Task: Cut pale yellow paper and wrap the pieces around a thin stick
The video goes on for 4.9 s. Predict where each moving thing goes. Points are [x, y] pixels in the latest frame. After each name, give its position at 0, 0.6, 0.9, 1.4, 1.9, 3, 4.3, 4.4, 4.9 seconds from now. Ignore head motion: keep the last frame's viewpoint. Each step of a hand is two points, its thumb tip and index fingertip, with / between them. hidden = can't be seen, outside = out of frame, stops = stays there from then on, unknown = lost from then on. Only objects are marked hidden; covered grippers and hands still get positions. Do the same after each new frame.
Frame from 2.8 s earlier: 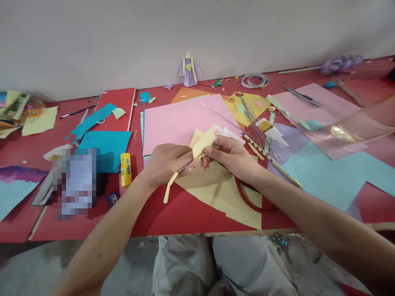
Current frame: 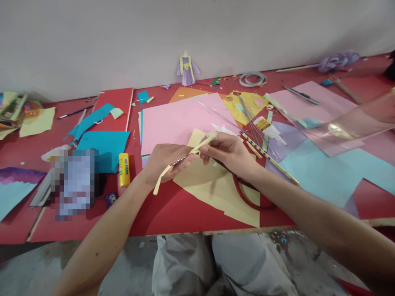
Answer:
left hand: [193, 156]/[198, 155] [194, 156]/[197, 156] [194, 157]/[197, 157] [196, 161]/[195, 161] [196, 161]/[195, 160] stops

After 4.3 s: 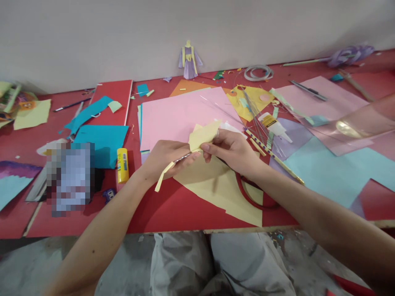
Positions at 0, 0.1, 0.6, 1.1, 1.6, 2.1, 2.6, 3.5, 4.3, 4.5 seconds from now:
left hand: [198, 158]/[197, 157] [198, 158]/[198, 157] [200, 159]/[195, 158] [201, 160]/[195, 158] [202, 160]/[197, 157] [202, 160]/[196, 159] [200, 158]/[196, 159] [198, 149]/[197, 163] [201, 154]/[196, 162] [201, 155]/[195, 163]

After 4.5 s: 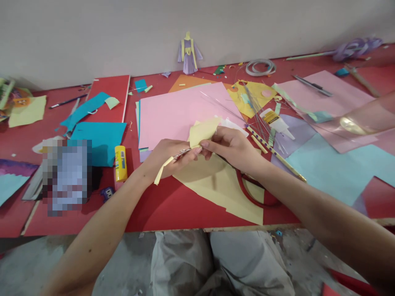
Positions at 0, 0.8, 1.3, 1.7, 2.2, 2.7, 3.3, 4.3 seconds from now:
small pale yellow paper piece: [203, 132] [204, 134] [205, 134] [206, 136] [204, 142] [203, 138] stops
thin wire stick wrapped in yellow paper: [171, 159] [171, 159] [170, 161] [170, 162] [169, 166] stops
right hand: [199, 143]/[203, 147] [198, 143]/[202, 150] [197, 145]/[202, 153] [198, 145]/[205, 154] [201, 145]/[204, 154] [202, 147]/[205, 152] [200, 152]/[205, 153] [200, 149]/[203, 153]

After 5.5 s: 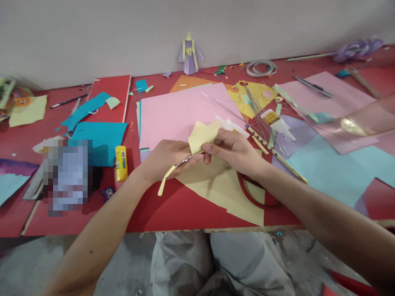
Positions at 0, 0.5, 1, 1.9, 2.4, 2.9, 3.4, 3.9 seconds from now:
thin wire stick wrapped in yellow paper: [173, 168] [172, 166] [173, 166] [174, 166] [175, 168] [175, 168] [176, 171] [182, 177]

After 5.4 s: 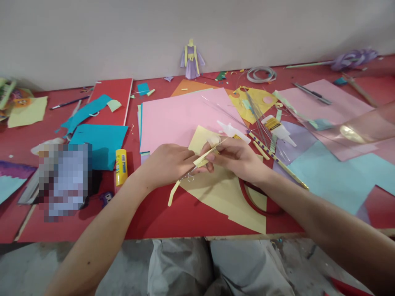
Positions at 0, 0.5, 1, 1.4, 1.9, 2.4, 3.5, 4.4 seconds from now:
small pale yellow paper piece: [207, 154] [205, 152] [210, 156] [214, 158] [212, 142] [216, 134] [212, 129] [212, 131]
thin wire stick wrapped in yellow paper: [179, 183] [180, 184] [179, 186] [173, 177] [172, 160] [173, 148] [179, 153] [177, 151]
left hand: [207, 166]/[192, 165] [204, 166]/[184, 168] [208, 170]/[188, 167] [198, 165]/[195, 169] [207, 159]/[200, 169] [195, 146]/[198, 146] [199, 151]/[200, 152] [196, 147]/[203, 150]
right hand: [207, 162]/[208, 162] [205, 160]/[205, 161] [202, 165]/[203, 167] [204, 168]/[198, 162] [201, 152]/[211, 164] [205, 142]/[215, 160] [214, 137]/[212, 147] [212, 141]/[210, 145]

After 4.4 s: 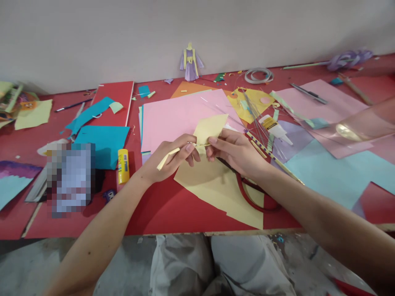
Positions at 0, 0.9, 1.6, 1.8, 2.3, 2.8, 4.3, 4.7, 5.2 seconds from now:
left hand: [195, 146]/[201, 148] [196, 146]/[195, 157] [196, 148]/[196, 157] [196, 149]/[197, 156] [195, 152]/[199, 156] [196, 143]/[204, 154] [188, 139]/[196, 134] [194, 139]/[196, 130] [205, 155]/[198, 151]
right hand: [209, 139]/[208, 144] [207, 143]/[205, 145] [207, 142]/[207, 146] [207, 141]/[208, 147] [207, 141]/[207, 147] [209, 140]/[208, 146] [213, 133]/[210, 134] [213, 132]/[210, 131] [207, 142]/[208, 140]

